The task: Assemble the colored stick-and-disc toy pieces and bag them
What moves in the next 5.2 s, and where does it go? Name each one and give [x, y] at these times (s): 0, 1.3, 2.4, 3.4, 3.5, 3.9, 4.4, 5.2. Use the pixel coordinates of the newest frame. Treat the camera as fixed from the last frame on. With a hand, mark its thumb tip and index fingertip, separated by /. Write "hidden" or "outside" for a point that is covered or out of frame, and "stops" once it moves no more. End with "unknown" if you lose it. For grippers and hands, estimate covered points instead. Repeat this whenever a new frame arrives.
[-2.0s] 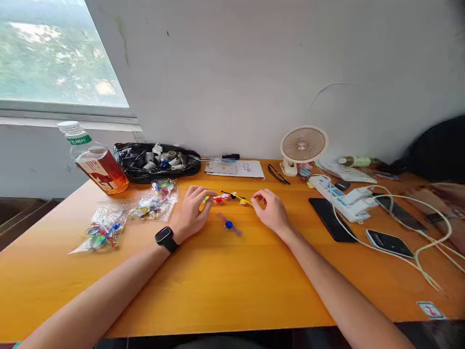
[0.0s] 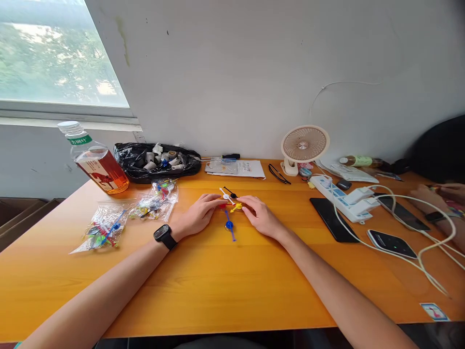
blue stick-and-disc piece: [229, 225] [225, 228] [231, 205] [231, 205] [231, 205] [230, 207] stops
red stick-and-disc piece: [224, 207] [233, 201] stops
left hand: [217, 206]/[230, 203] [216, 205]/[219, 203] [218, 204]/[222, 202] [221, 209]/[225, 204] [222, 208]/[225, 205] [222, 208]/[225, 205] [222, 206]/[223, 203] [216, 202]/[218, 200]
right hand: [244, 208]/[234, 201] [232, 224]/[230, 216] [234, 219]/[240, 219] [244, 211]/[244, 217] [245, 212]/[243, 218] [237, 221]/[235, 227] [234, 219]/[236, 220] [247, 188]/[239, 188]

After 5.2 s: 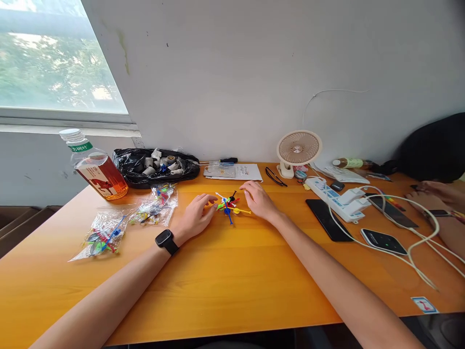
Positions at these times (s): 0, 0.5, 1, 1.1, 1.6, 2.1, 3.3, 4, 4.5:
clear plastic zip bag: [220, 172] [226, 170] [235, 169] [234, 180] [225, 181] [224, 179] [238, 177] [235, 182] [230, 190]
left hand: [216, 206]/[218, 203] [214, 202]/[217, 199] [240, 174]/[235, 144] [243, 168]/[237, 158] [227, 171]/[208, 179] [216, 161]/[203, 174] [235, 156]/[230, 166] [233, 194]/[235, 191] [234, 236]/[250, 216]
right hand: [246, 191]/[238, 191] [244, 176]/[240, 173] [246, 155]/[245, 152] [244, 158]/[241, 156] [238, 175]/[233, 157] [238, 171]/[234, 157] [249, 182]/[216, 171] [242, 198]/[213, 178] [239, 212]/[212, 178]

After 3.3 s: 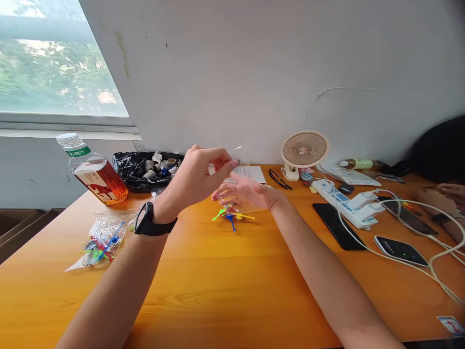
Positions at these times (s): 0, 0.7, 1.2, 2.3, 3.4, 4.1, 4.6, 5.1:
clear plastic zip bag: [240, 186] [236, 192] [231, 200] [238, 169] [228, 180] stops
left hand: [236, 162]/[231, 173] [234, 205]/[236, 200] [236, 254]/[253, 229] [237, 170]/[227, 145] [212, 199]/[224, 166] [218, 200]/[230, 168] [218, 198]/[231, 166] [211, 195]/[224, 167]
right hand: [252, 191]/[216, 177] [245, 208]/[212, 184] [241, 224]/[211, 184] [232, 170]/[235, 143] [234, 184]/[228, 180] [239, 191]/[225, 176] [233, 193]/[226, 181] [240, 188]/[231, 173]

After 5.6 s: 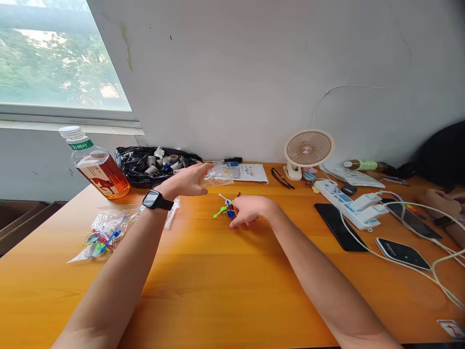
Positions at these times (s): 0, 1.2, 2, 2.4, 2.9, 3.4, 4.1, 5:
blue stick-and-disc piece: [231, 214] [250, 172] [234, 177] [223, 183] [215, 185] [213, 185] [215, 184] [217, 184]
black stick-and-disc piece: [236, 201] [236, 201] [236, 201] [236, 201] [236, 201] [238, 196] [243, 179] [224, 182]
clear plastic zip bag: [218, 175] [221, 176] [230, 177] [226, 179] [222, 178] [219, 178] [223, 178] [224, 179]
left hand: [203, 190]/[215, 167] [206, 189]/[218, 166] [221, 194]/[234, 170] [222, 197]/[237, 176] [211, 194]/[224, 175] [209, 195]/[222, 174] [212, 195]/[225, 173] [216, 194]/[231, 175]
right hand: [235, 230]/[243, 225] [254, 170]/[258, 177] [246, 173]/[244, 175] [239, 179]/[242, 178] [245, 189]/[239, 187] [243, 193]/[240, 193] [249, 177]/[251, 178] [233, 179]/[235, 177]

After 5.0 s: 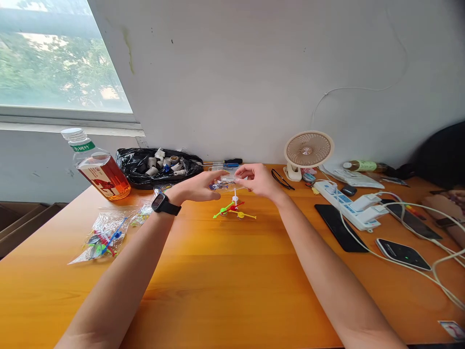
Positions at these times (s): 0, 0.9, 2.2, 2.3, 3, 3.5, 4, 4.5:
black stick-and-disc piece: [225, 183] [215, 186] [221, 190] [221, 190] [220, 190] [210, 190] [210, 190] [215, 190]
white stick-and-disc piece: [235, 199] [237, 191] [228, 181] [227, 181] [222, 185] hidden hidden hidden
red stick-and-disc piece: [235, 208] [235, 208] [235, 208] [235, 208] [235, 208] [235, 207] [238, 198] [244, 175]
left hand: [217, 195]/[231, 176] [208, 194]/[220, 176] [218, 196]/[235, 176] [218, 196]/[235, 177] [215, 196]/[229, 174] [206, 192]/[217, 174] [207, 191]/[217, 172] [210, 193]/[221, 173]
right hand: [233, 180]/[235, 178] [236, 194]/[241, 199] [233, 181]/[234, 181] [230, 183]/[231, 182] [247, 181]/[242, 184] [243, 207]/[240, 206] [244, 199]/[246, 197] [250, 175]/[252, 176]

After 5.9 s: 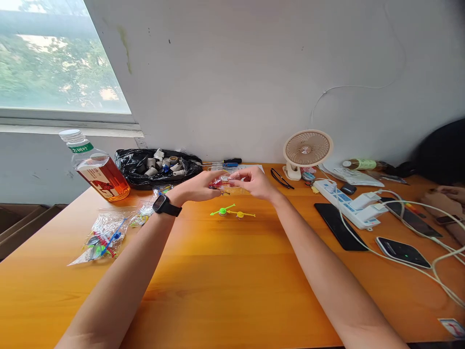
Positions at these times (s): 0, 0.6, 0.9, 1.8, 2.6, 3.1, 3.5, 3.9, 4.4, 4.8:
red stick-and-disc piece: [218, 182] [222, 192] [219, 195] [203, 187] [201, 187] [205, 190] [207, 191] [206, 191] [209, 192] [212, 192]
green stick-and-disc piece: [222, 210] [222, 210] [222, 210] [222, 210] [229, 197] [237, 176] [239, 171] [234, 178] [228, 199] [228, 202]
clear plastic zip bag: [224, 182] [227, 189] [224, 193] [214, 193] [214, 189] [219, 193] [220, 192] [220, 193] [221, 195] [222, 197]
left hand: [220, 192]/[230, 182] [220, 170]/[236, 180] [226, 197]/[230, 195] [210, 201]/[206, 198] [209, 205]/[205, 200] [215, 207]/[208, 204] [216, 210]/[209, 205] [214, 211]/[210, 205] [220, 210]/[215, 203] [221, 207]/[220, 200]
right hand: [227, 180]/[229, 183] [241, 173]/[241, 173] [246, 189]/[241, 184] [239, 192]/[238, 191] [233, 198]/[237, 198] [244, 174]/[246, 177] [248, 168]/[247, 173] [242, 175]/[241, 179] [236, 188]/[231, 193] [235, 188]/[233, 191]

